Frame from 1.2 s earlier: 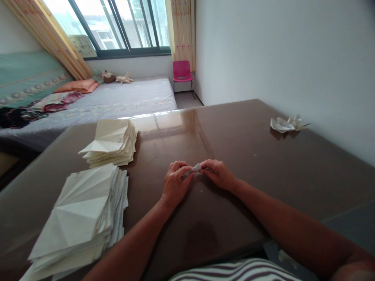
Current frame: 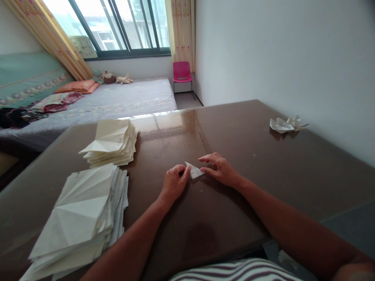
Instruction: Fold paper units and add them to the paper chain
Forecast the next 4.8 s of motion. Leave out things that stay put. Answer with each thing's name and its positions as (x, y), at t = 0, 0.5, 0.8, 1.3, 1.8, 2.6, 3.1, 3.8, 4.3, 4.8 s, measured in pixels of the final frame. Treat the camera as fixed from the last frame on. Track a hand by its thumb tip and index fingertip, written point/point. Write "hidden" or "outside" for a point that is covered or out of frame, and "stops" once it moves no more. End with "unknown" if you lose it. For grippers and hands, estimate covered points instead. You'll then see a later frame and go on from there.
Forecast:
small folded white paper: (194, 171) (195, 168) (196, 168) (201, 172) (199, 178) (196, 168) stops
left hand: (190, 167)/(187, 177) (191, 169)/(192, 165) (192, 172)/(188, 158) (192, 172)/(195, 171) (193, 175)/(196, 174) (192, 169)/(191, 166) (193, 173)/(193, 173) (193, 172)/(193, 166) (193, 171)/(192, 166) (195, 171)/(195, 164)
right hand: (202, 171)/(198, 161) (200, 177)/(195, 164) (200, 174)/(196, 164) (203, 172)/(199, 165) (204, 175)/(199, 169) (203, 172)/(201, 170) (203, 190)/(197, 165) (203, 172)/(201, 168) (205, 170)/(204, 166) (205, 166)/(203, 166)

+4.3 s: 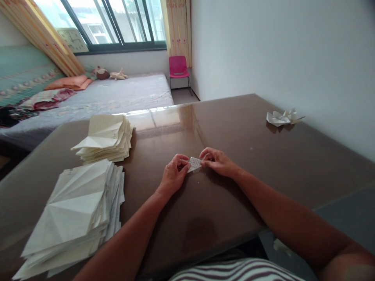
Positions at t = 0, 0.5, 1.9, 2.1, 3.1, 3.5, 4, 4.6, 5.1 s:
right hand: (202, 164)/(201, 160) (202, 160)/(200, 160) (200, 165)/(194, 153) (200, 164)/(196, 155) (201, 160)/(200, 156) (201, 159)/(199, 158) (204, 153)/(198, 161) (199, 162)/(201, 163) (201, 163)/(202, 163)

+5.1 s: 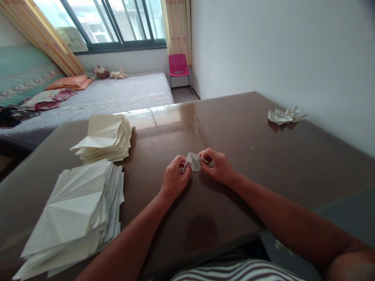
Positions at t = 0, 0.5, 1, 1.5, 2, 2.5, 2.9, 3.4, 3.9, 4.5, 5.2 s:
small folded white paper: (193, 162) (192, 161) (193, 161) (194, 159) (194, 159) (193, 160) (194, 161) (192, 157) (194, 157) (201, 171) (187, 165)
left hand: (191, 164)/(189, 165) (189, 165)/(187, 163) (186, 168)/(186, 165) (184, 167)/(188, 162) (185, 168)/(189, 161) (187, 162)/(188, 159) (187, 160)/(183, 172) (193, 164)/(189, 159) (187, 161)/(183, 156) (193, 165)/(188, 163) (181, 157)/(177, 152)
right hand: (200, 163)/(202, 163) (199, 167)/(201, 161) (204, 164)/(202, 158) (207, 162)/(201, 160) (205, 162)/(200, 157) (202, 167)/(197, 157) (203, 156)/(202, 157) (202, 154)/(200, 154) (201, 161)/(198, 155) (198, 165)/(197, 166) (203, 171)/(198, 170)

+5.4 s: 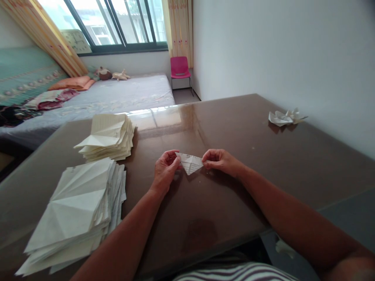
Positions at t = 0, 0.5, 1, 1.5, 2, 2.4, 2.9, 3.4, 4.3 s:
small folded white paper: (190, 163) (195, 164) (197, 161) (196, 164) (197, 166) (196, 162) (197, 167) stops
left hand: (183, 157)/(179, 153) (187, 158)/(184, 160) (178, 165)/(187, 165) (189, 167)/(194, 163) (191, 166)/(195, 161) (188, 166)/(190, 164) (188, 169)/(192, 168) (188, 165)/(192, 163) (189, 170)/(192, 170)
right hand: (204, 166)/(203, 163) (206, 162)/(205, 162) (210, 165)/(204, 167) (208, 168)/(202, 171) (204, 169)/(199, 162) (199, 166)/(200, 154) (207, 168)/(203, 168) (203, 162)/(200, 163) (203, 162)/(198, 163)

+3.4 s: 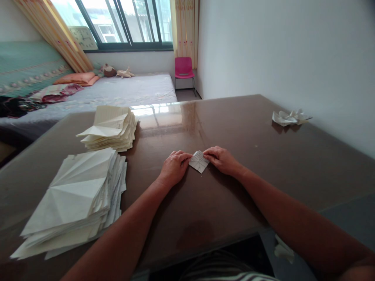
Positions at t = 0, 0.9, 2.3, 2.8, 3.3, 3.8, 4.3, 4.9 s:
left hand: (190, 159)/(194, 158) (190, 164)/(194, 164) (189, 158)/(190, 157) (194, 167)/(195, 168) (192, 161)/(196, 158) (196, 166)/(196, 163) (195, 162)/(192, 164) (196, 164)/(197, 158)
right hand: (204, 156)/(201, 158) (204, 157)/(200, 158) (197, 159)/(196, 144) (202, 164)/(198, 165) (201, 158)/(198, 160) (206, 163)/(201, 162) (205, 161)/(200, 159) (200, 160)/(196, 156)

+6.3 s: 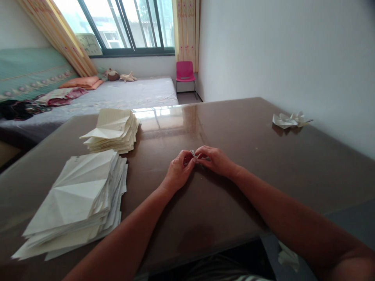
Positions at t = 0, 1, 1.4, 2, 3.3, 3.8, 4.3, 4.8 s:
left hand: (196, 160)/(195, 158) (191, 162)/(192, 160) (195, 165)/(193, 153) (192, 162)/(189, 153) (194, 158)/(195, 156) (192, 157)/(193, 158) (190, 156)/(191, 157) (184, 155)/(183, 156)
right hand: (196, 161)/(196, 158) (199, 159)/(200, 156) (201, 159)/(202, 156) (199, 162)/(200, 157) (198, 162)/(196, 154) (199, 156)/(195, 149) (201, 154)/(200, 156) (207, 153)/(207, 151)

